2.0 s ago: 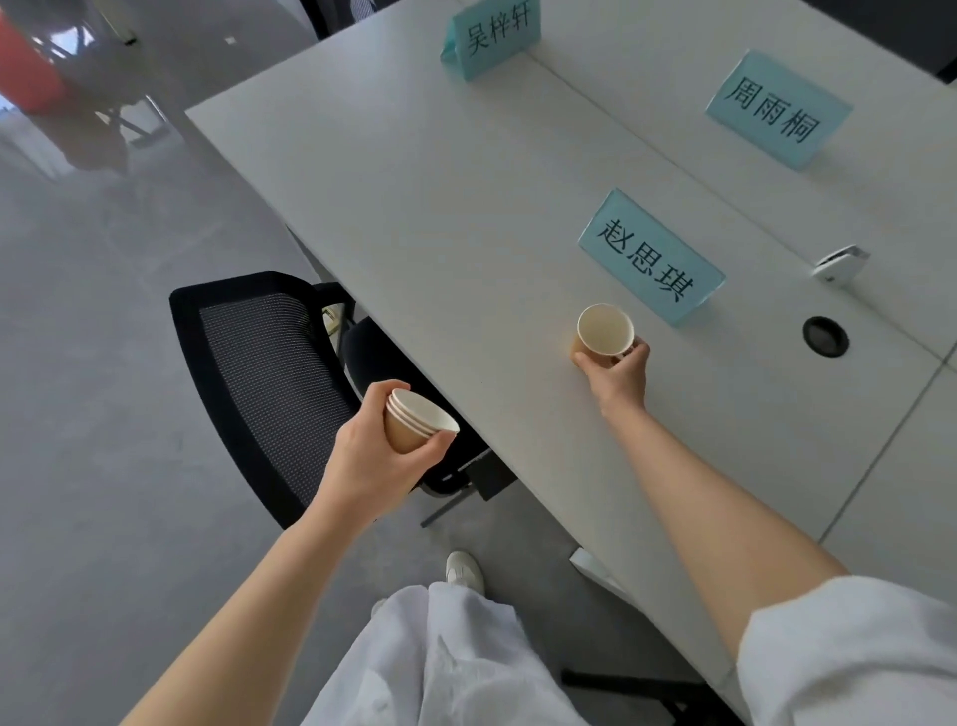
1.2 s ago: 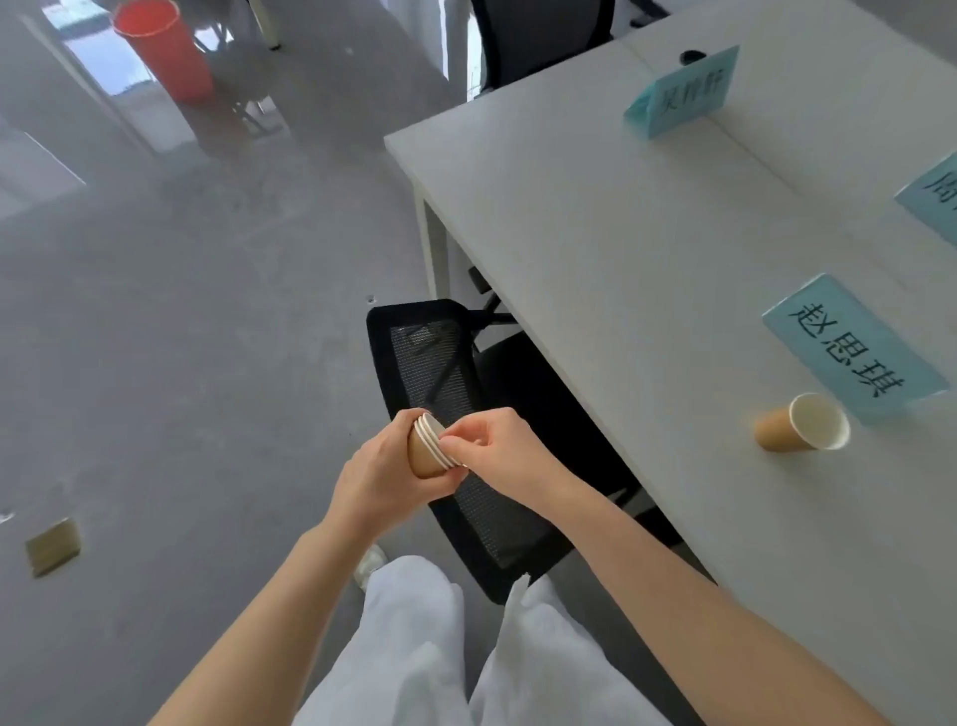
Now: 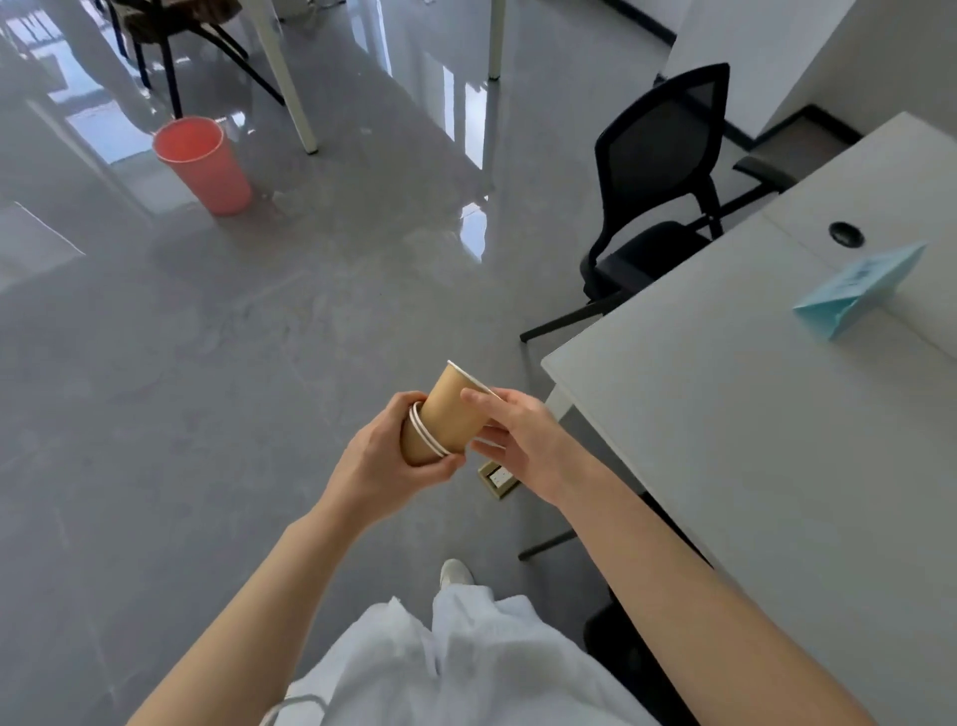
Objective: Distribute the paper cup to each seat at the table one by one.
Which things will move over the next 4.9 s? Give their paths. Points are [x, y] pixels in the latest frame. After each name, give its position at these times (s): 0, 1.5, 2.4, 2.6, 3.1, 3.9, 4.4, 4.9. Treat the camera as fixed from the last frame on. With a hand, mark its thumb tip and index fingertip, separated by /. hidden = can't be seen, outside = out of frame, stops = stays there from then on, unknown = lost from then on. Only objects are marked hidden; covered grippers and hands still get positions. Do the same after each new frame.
brown paper cup: [456, 404] [776, 218] [778, 244] [778, 244] [778, 244] hidden hidden hidden
stack of brown paper cups: [423, 436] [647, 84] [645, 13] outside outside outside outside outside
left hand: [461, 460]/[433, 409] [653, 98]/[661, 76] [653, 16]/[654, 18] outside outside outside outside outside
right hand: [459, 394]/[463, 397] [767, 182]/[794, 213] [694, 3]/[690, 9] outside outside outside outside outside

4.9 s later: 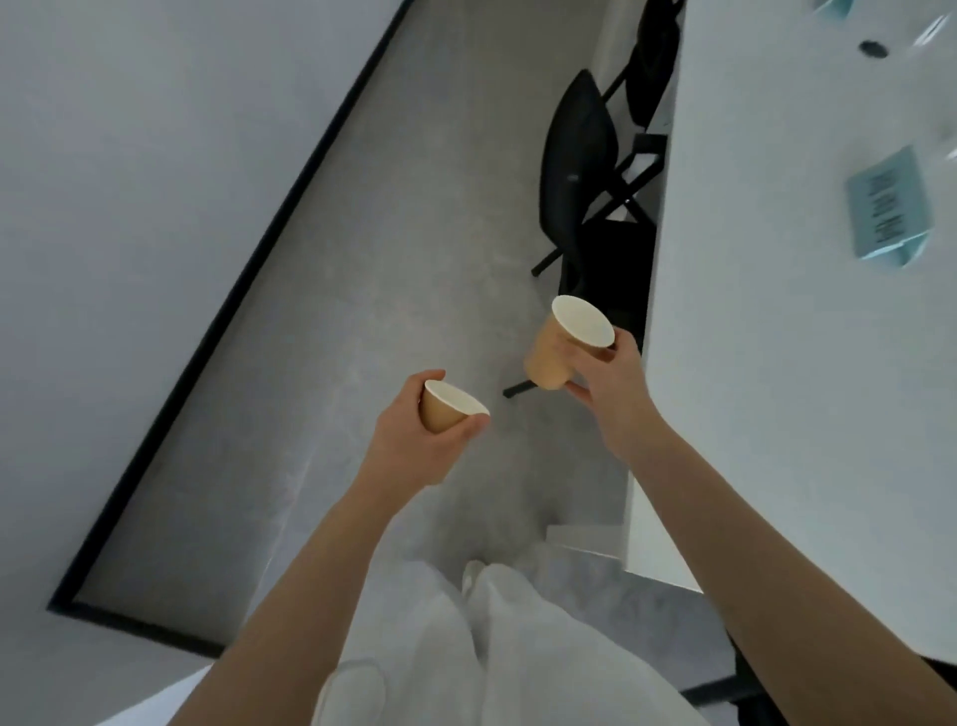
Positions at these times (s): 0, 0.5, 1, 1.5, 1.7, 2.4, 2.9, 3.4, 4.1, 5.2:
brown paper cup: [568, 341] [636, 221] [758, 200] [816, 198] [817, 205] stops
stack of brown paper cups: [449, 407] [508, 200] [648, 133] [673, 128] [670, 125] [538, 26] outside outside outside outside
left hand: [482, 413]/[445, 371] [528, 222]/[516, 182] [666, 152]/[661, 113] [687, 149]/[681, 113] [685, 145]/[676, 111] [548, 50]/[545, 14] outside outside outside outside
right hand: [555, 343]/[591, 322] [627, 205]/[664, 216] [749, 182]/[781, 203] [797, 186]/[835, 204] [786, 206]/[832, 226] [593, 17]/[590, 27] outside outside outside outside

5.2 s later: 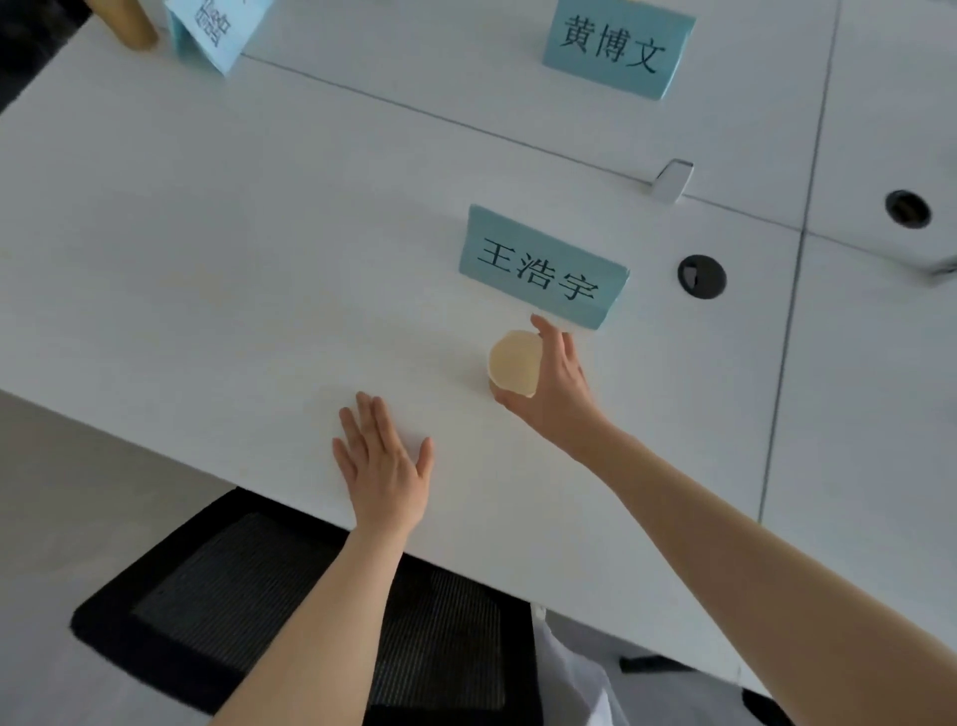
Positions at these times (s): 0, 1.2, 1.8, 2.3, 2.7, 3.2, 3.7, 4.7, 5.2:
stack of brown paper cups: [514, 365] [519, 365] [651, 336] [638, 308] stops
left hand: [425, 437]/[372, 407] [513, 399]/[495, 352] [651, 365]/[629, 320] [630, 370]/[606, 342] [639, 488]/[634, 462] outside outside outside outside
right hand: [494, 394]/[533, 317] [509, 394]/[548, 339] [651, 362]/[681, 312] [656, 337]/[693, 289] [752, 452]/[755, 429] outside outside outside outside

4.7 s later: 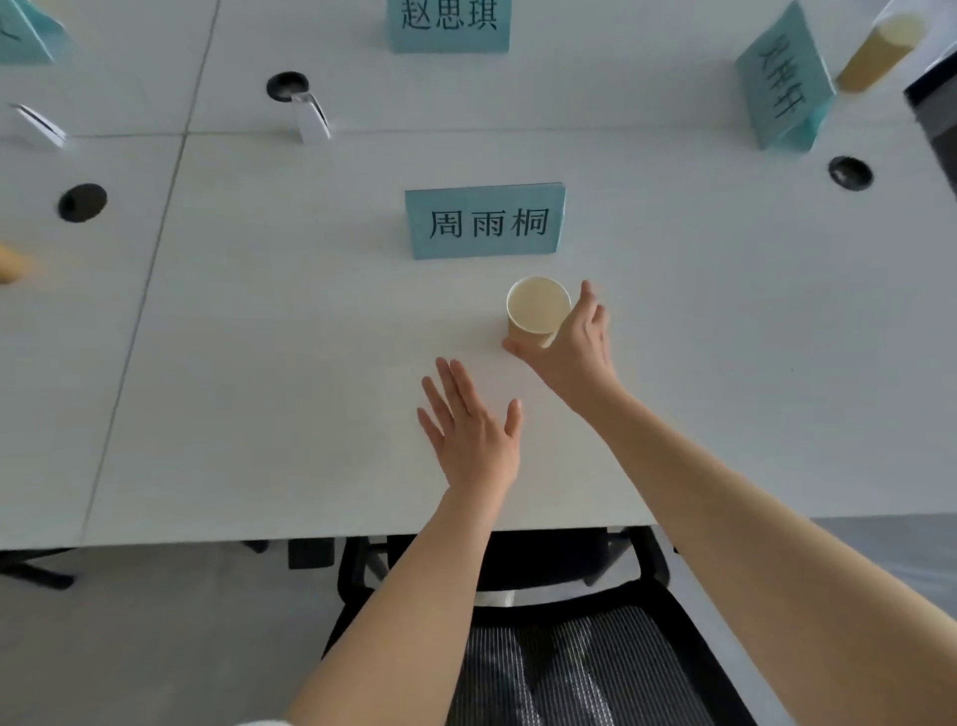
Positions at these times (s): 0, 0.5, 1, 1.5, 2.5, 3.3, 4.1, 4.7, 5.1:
brown paper cup: [537, 310] [537, 307] [595, 285] [613, 211] [601, 218] stops
left hand: [510, 398]/[447, 365] [513, 411]/[452, 390] [524, 394]/[453, 388] [532, 377]/[462, 384] [627, 490]/[604, 470] outside outside outside outside
right hand: [505, 339]/[590, 282] [519, 327]/[562, 294] [577, 297]/[616, 274] [600, 229]/[631, 199] [773, 404]/[772, 365] outside outside outside outside

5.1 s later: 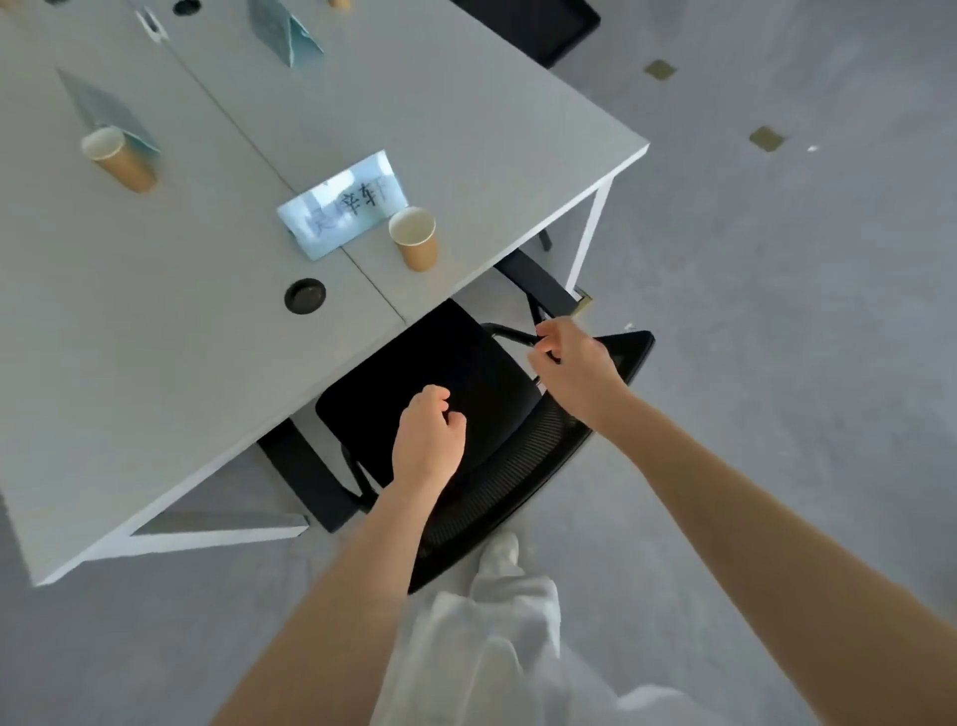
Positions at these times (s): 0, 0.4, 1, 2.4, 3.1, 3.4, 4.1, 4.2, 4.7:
brown paper cup: [414, 238] [414, 238] [414, 238] [417, 158] stops
left hand: [451, 409]/[444, 389] [435, 312]/[421, 301] [419, 288]/[386, 280] [432, 236]/[382, 262] [461, 245]/[426, 249] [576, 193]/[569, 195] [752, 85]/[754, 81] [738, 74]/[738, 70] outside
right hand: [536, 344]/[539, 326] [472, 244]/[479, 227] [419, 249]/[399, 185] [415, 168]/[417, 127] [507, 162]/[506, 154] [618, 150]/[610, 153] [814, 52]/[798, 60] [806, 32]/[790, 41] outside

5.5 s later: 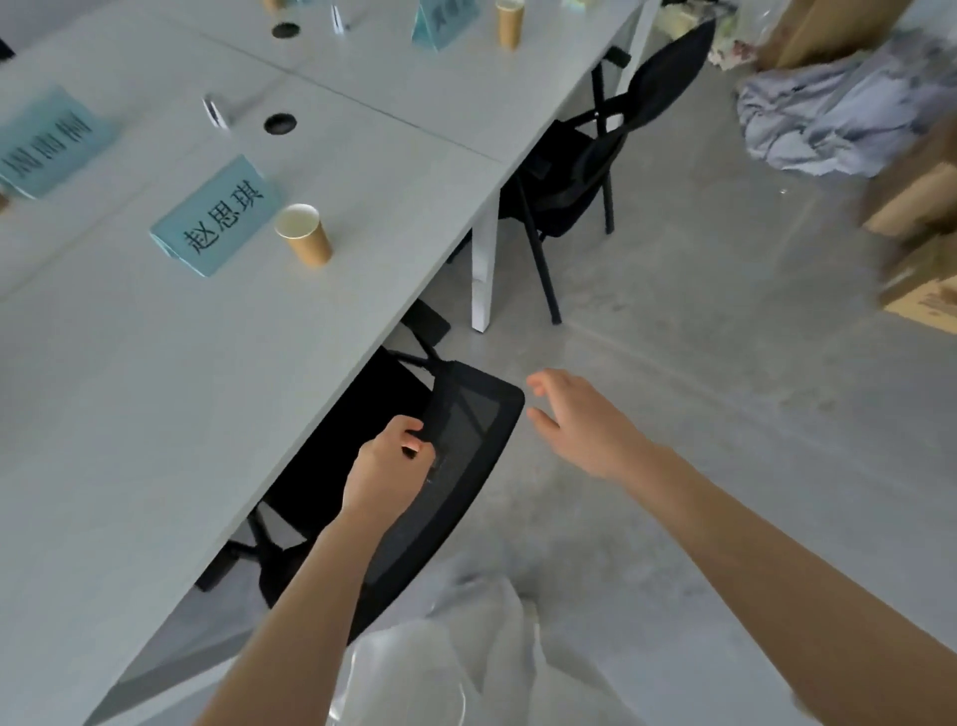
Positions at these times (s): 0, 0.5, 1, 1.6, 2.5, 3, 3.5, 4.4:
brown paper cup: [304, 235] [304, 235] [304, 235] [305, 232] [278, 167] stops
left hand: [425, 439]/[420, 422] [368, 310]/[335, 308] [334, 271]/[287, 299] [331, 272]/[291, 305] [323, 260]/[296, 304] [330, 268]/[294, 301] [435, 223]/[421, 220] [676, 115]/[673, 117]
right hand: [532, 408]/[533, 382] [402, 240]/[398, 210] [322, 234]/[315, 178] [313, 232]/[295, 196] [283, 174]/[280, 135] [366, 192]/[365, 171] [495, 185]/[491, 177] [736, 64]/[724, 62]

